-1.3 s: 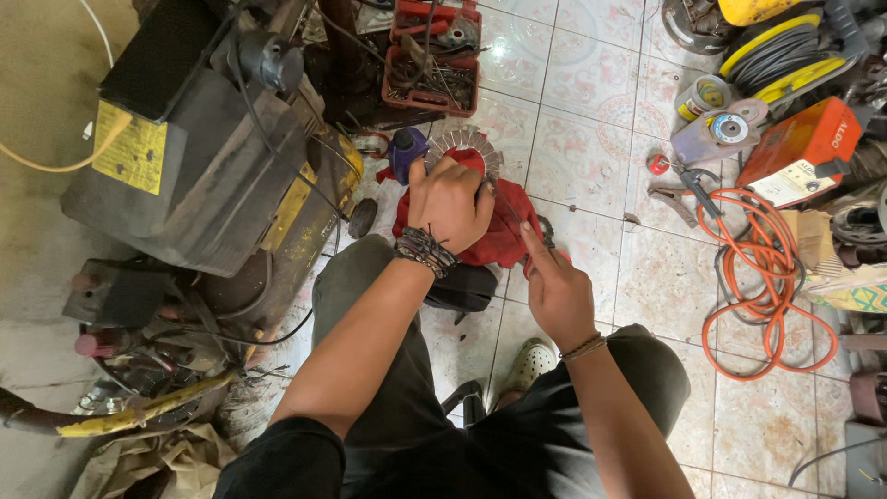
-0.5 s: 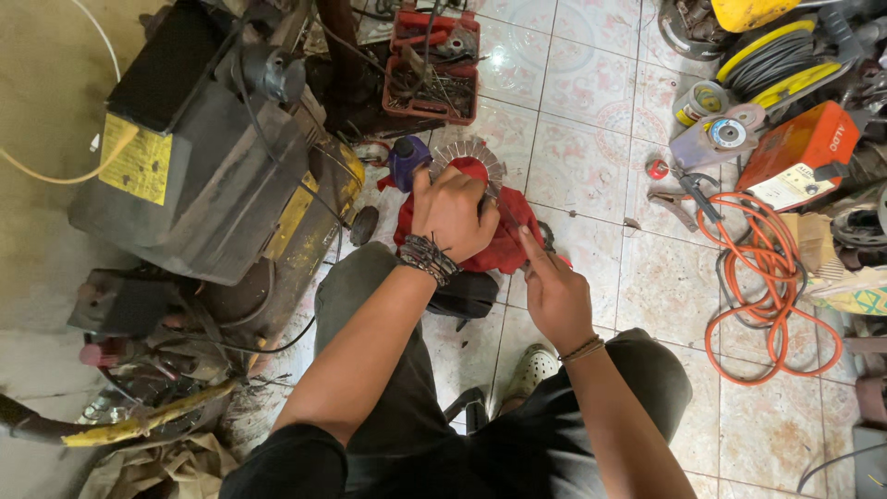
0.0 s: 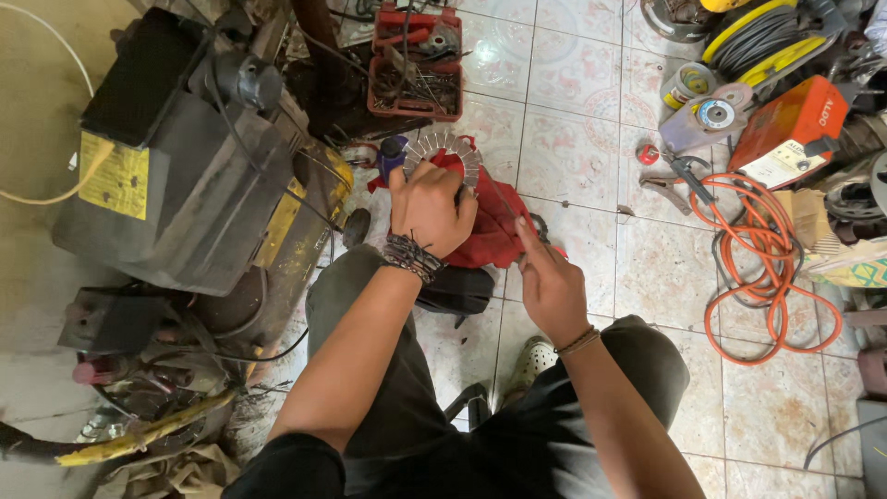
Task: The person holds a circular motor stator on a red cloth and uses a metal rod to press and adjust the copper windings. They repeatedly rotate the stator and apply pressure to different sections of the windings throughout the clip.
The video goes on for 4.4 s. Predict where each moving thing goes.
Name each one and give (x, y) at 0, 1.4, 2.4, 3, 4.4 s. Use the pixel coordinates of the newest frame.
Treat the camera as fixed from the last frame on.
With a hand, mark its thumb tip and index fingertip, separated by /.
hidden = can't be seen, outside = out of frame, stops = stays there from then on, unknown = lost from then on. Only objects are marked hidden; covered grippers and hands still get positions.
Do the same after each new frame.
segmented metal ring plate: (441, 168) (461, 173) (463, 175) stops
left hand: (466, 190)/(457, 201) (487, 197)/(477, 206) (488, 199)/(478, 208) (492, 202)/(482, 211) (496, 194)/(484, 203)

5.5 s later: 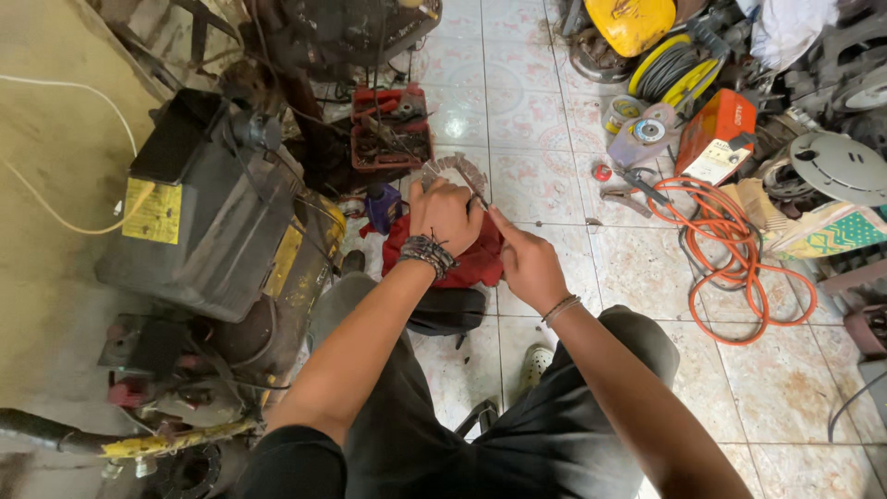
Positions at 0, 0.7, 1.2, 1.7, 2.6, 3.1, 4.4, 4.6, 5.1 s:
segmented metal ring plate: (449, 191) (459, 168) (462, 171) (465, 169) (459, 150) (466, 147) (469, 146) (461, 140) (470, 144)
thin metal file: (480, 197) (487, 172) (487, 166) (491, 169) (499, 160) stops
left hand: (477, 198)/(466, 213) (485, 174)/(475, 189) (488, 181)/(477, 194) (487, 180)/(478, 193) (483, 166)/(472, 171) (487, 158)/(479, 171) (491, 159)/(482, 166) (487, 152)/(476, 162) (493, 159)/(482, 165)
right hand: (513, 249)/(491, 210) (513, 222)/(498, 185) (505, 215)/(498, 177) (501, 212)/(500, 178) (511, 203)/(510, 169) (516, 205)/(510, 172) (524, 204)/(508, 175) stops

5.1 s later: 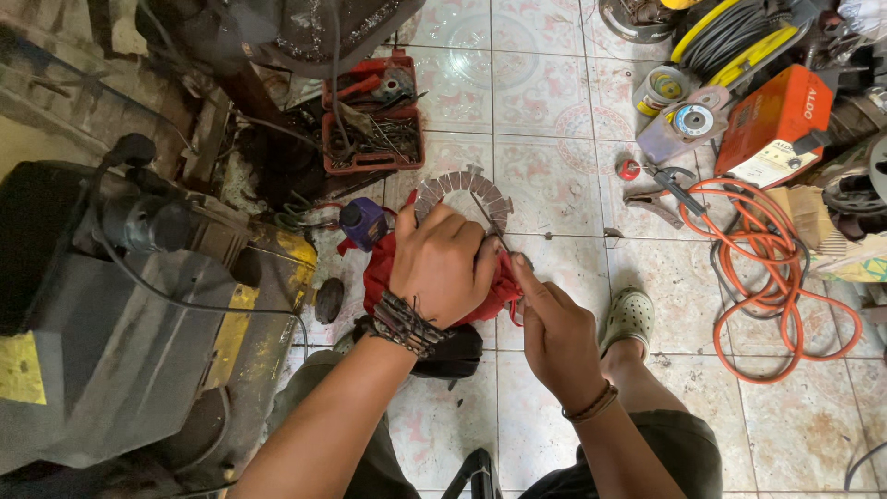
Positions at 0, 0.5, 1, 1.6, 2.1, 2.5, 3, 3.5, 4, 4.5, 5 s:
segmented metal ring plate: (460, 216) (451, 213) (463, 222) (440, 206) (455, 216) (444, 207) (450, 213) (455, 215) (455, 220) (463, 227) (439, 209)
left hand: (494, 243)/(478, 247) (485, 236)/(471, 246) (498, 246)/(482, 252) (473, 224)/(458, 245) (487, 237)/(470, 254) (480, 228)/(463, 242) (487, 234)/(468, 246) (490, 235)/(475, 246) (492, 240)/(474, 254) (497, 247)/(479, 260) (473, 227)/(458, 246)

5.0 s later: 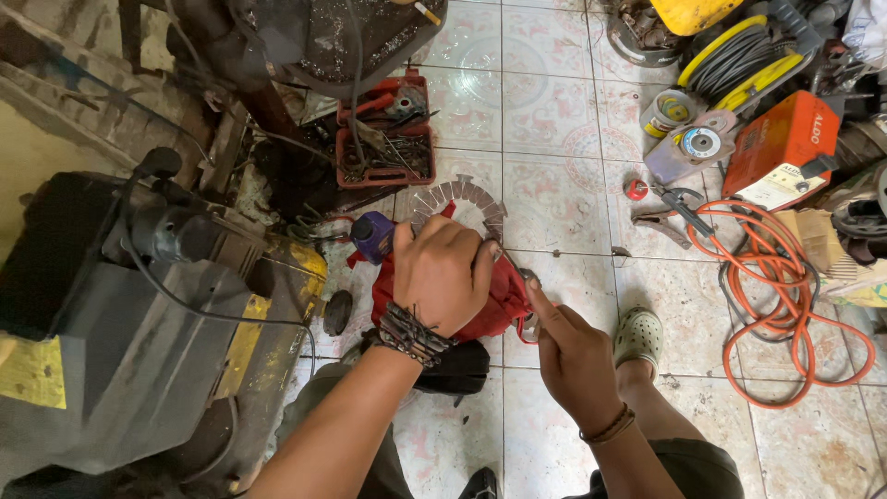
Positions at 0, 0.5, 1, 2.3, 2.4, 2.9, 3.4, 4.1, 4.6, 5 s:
segmented metal ring plate: (456, 225) (457, 224) (457, 226) (471, 241) (465, 238) (457, 236) (458, 240) (461, 255) (433, 427) (438, 476)
thin metal file: (516, 268) (515, 264) (517, 265) (514, 261) (505, 258) (500, 259) (501, 258) (502, 270) (470, 442) (477, 491)
left hand: (489, 243)/(473, 262) (491, 241)/(475, 260) (494, 249)/(476, 261) (501, 261)/(485, 274) (495, 257)/(481, 270) (484, 255)/(470, 270) (488, 258)/(472, 272) (494, 274)/(476, 287) (471, 455)/(449, 475) outside
right hand: (549, 322)/(531, 283) (550, 322)/(534, 282) (556, 322)/(532, 279) (543, 315)/(522, 274) (535, 314)/(515, 272) (529, 306)/(508, 267) (531, 308)/(512, 269) (539, 333)/(509, 283) outside/(489, 461) outside

